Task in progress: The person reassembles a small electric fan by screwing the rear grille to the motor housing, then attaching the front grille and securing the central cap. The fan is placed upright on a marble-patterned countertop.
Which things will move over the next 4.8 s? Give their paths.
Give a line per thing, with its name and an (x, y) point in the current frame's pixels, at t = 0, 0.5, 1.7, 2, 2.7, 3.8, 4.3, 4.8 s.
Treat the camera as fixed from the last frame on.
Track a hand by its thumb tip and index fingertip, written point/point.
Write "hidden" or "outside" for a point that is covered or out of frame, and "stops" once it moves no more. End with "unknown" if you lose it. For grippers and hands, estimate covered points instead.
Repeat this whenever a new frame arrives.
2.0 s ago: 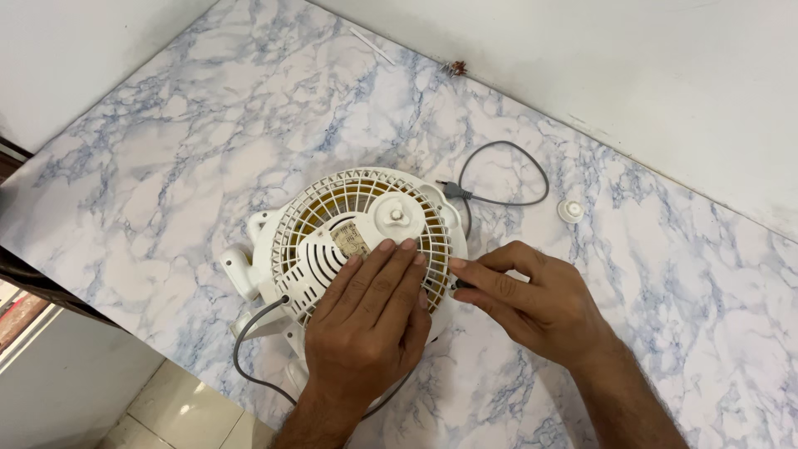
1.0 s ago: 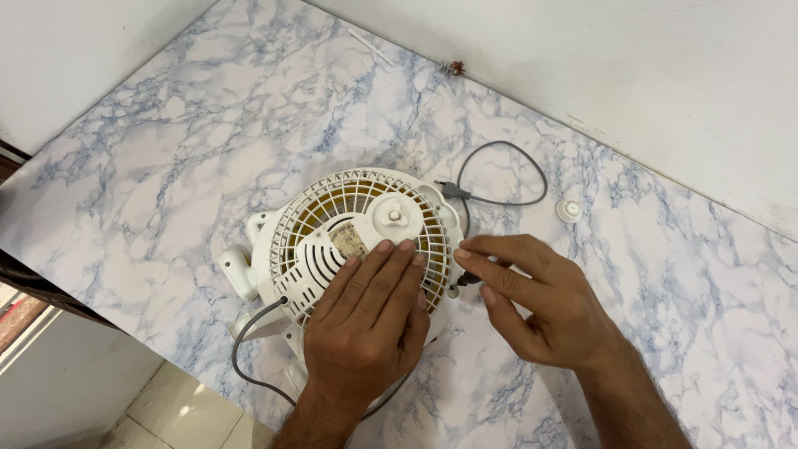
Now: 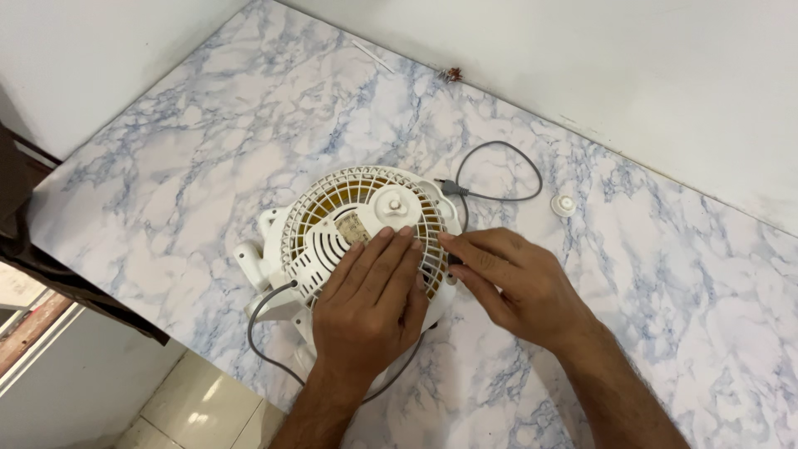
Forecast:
black-handled screwdriver: (455, 259) (457, 259) (467, 258) (465, 262) (469, 271) (467, 276) (458, 280) (462, 271)
right hand: (450, 274)/(442, 238) (454, 270)/(442, 238) (460, 272)/(451, 239) (460, 276)/(449, 247) (479, 274)/(458, 249) (481, 277)/(452, 250) (470, 282)/(441, 255) (459, 285)/(454, 259)

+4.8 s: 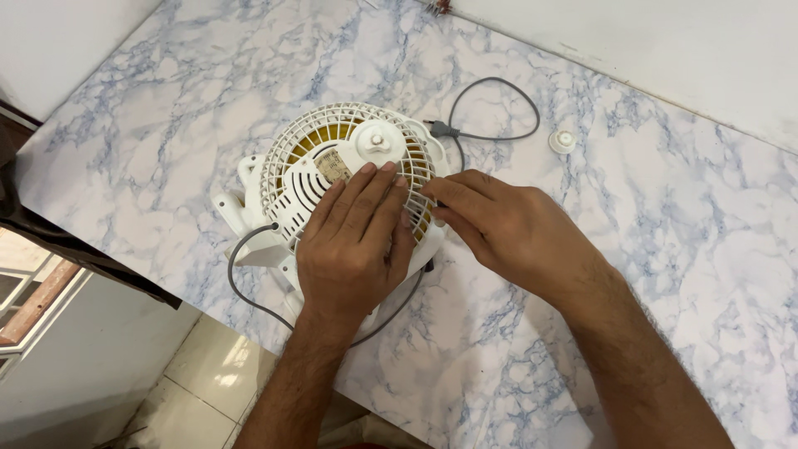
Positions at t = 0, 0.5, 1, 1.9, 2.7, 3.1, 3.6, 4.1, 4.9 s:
black-handled screwdriver: (441, 206) (446, 207) (449, 205) (448, 204) (436, 203) (438, 204) (440, 204) (522, 191) (491, 225)
left hand: (399, 212)/(401, 180) (398, 209)/(399, 180) (398, 210)/(399, 179) (398, 209)/(402, 179) (397, 213)/(400, 179) (396, 211)/(399, 180) (396, 210)/(399, 179) (395, 210)/(398, 182) (379, 231)/(389, 221)
right hand: (438, 221)/(433, 194) (463, 214)/(432, 183) (444, 223)/(443, 193) (459, 218)/(444, 193) (436, 217)/(432, 190) (443, 217)/(415, 187) (432, 222)/(433, 194) (507, 199)/(483, 180) (473, 241)/(473, 238)

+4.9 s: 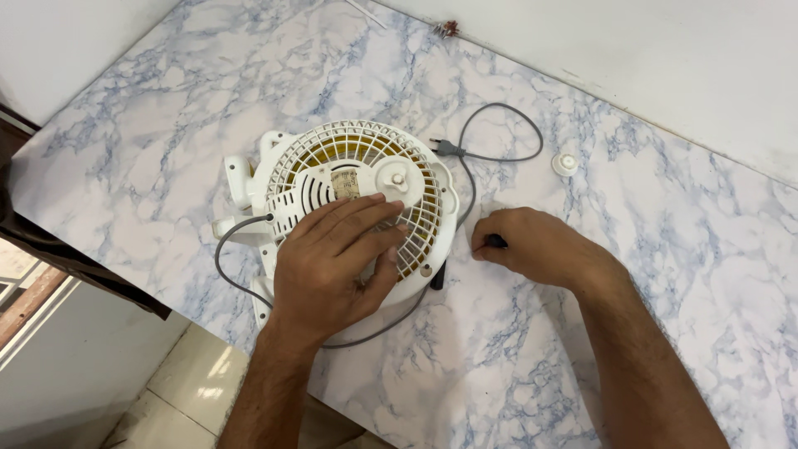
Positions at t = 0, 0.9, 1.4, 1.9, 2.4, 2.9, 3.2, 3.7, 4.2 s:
black-handled screwdriver: (495, 241) (474, 206) (469, 203) (467, 205) (464, 205) (471, 206) (479, 205) (454, 196) (458, 202)
right hand: (478, 256)/(477, 253) (451, 202)/(446, 186) (447, 203)/(445, 186) (447, 205)/(441, 185) (448, 204)/(447, 189) (447, 208)/(444, 184) (455, 203)/(452, 188) (448, 202)/(455, 192) (449, 216)/(454, 195)

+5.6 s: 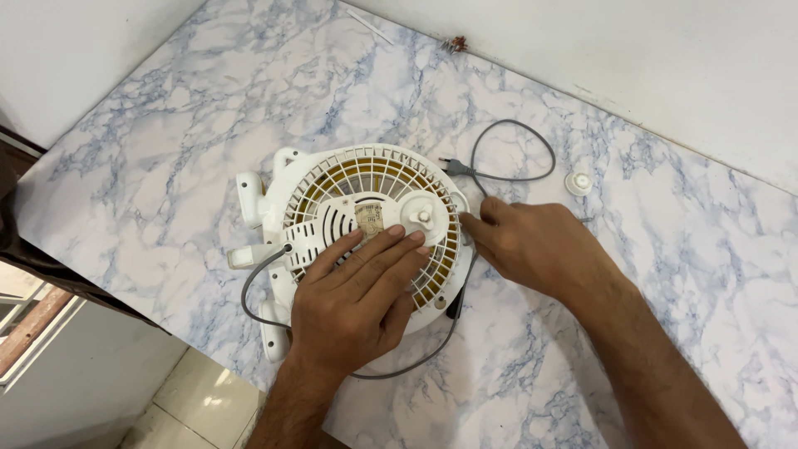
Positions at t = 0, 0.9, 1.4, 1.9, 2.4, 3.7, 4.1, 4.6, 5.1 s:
black-handled screwdriver: hidden (492, 252) (499, 251) (491, 240) hidden hidden hidden (492, 225) (477, 218)
right hand: (482, 240)/(481, 224) (479, 259)/(473, 248) (468, 257)/(463, 243) (475, 246)/(470, 248) (468, 222)/(467, 210) (467, 226)/(476, 214) (471, 224)/(481, 207) (472, 223)/(469, 206) (464, 224)/(465, 212)

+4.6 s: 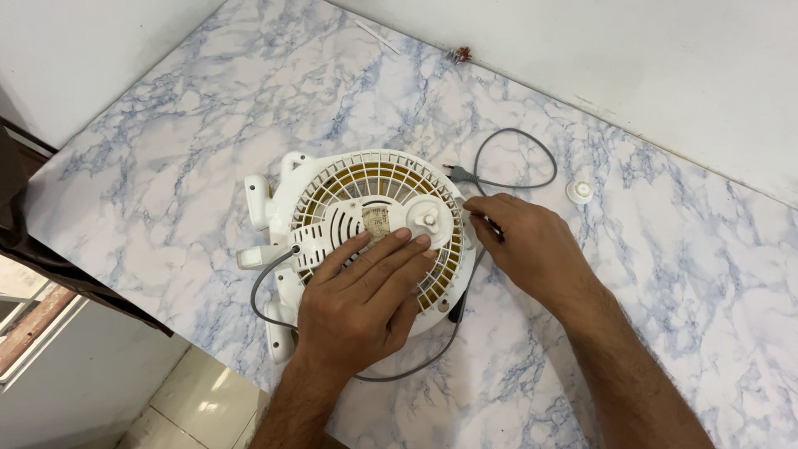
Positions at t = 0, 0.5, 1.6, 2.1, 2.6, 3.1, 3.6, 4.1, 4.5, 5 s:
black-handled screwdriver: (493, 227) (478, 221) hidden hidden (492, 223) (489, 228) hidden hidden hidden hidden
right hand: (474, 225)/(471, 209) (466, 227)/(467, 214) (465, 233)/(467, 212) (467, 236)/(473, 220) (477, 218)/(477, 208) (473, 226)/(472, 192) (474, 233)/(457, 159) (470, 233)/(462, 172) (468, 237)/(469, 220) (469, 238)/(471, 219)

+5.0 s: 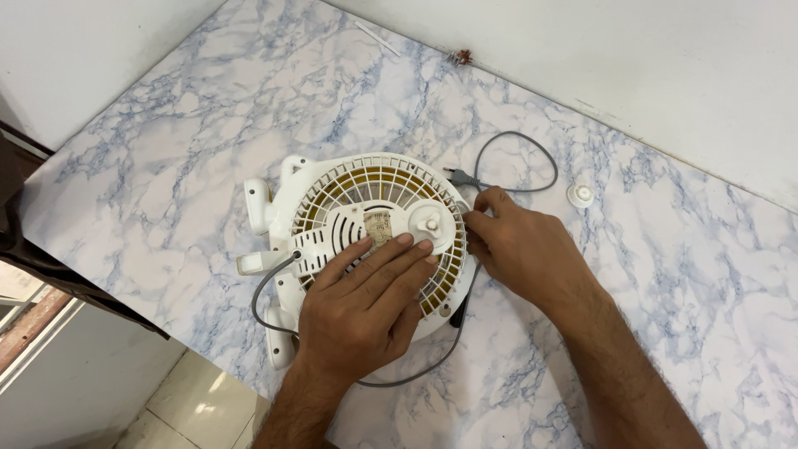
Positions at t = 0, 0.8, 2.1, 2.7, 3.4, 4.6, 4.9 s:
black-handled screwdriver: hidden (494, 231) (506, 214) (503, 215) (498, 215) (485, 207) (487, 207)
right hand: (471, 241)/(473, 222) (473, 242)/(470, 202) (507, 214)/(512, 200) (501, 216)/(506, 201) (491, 219)/(496, 201) (477, 219)/(474, 188) (481, 217)/(479, 186)

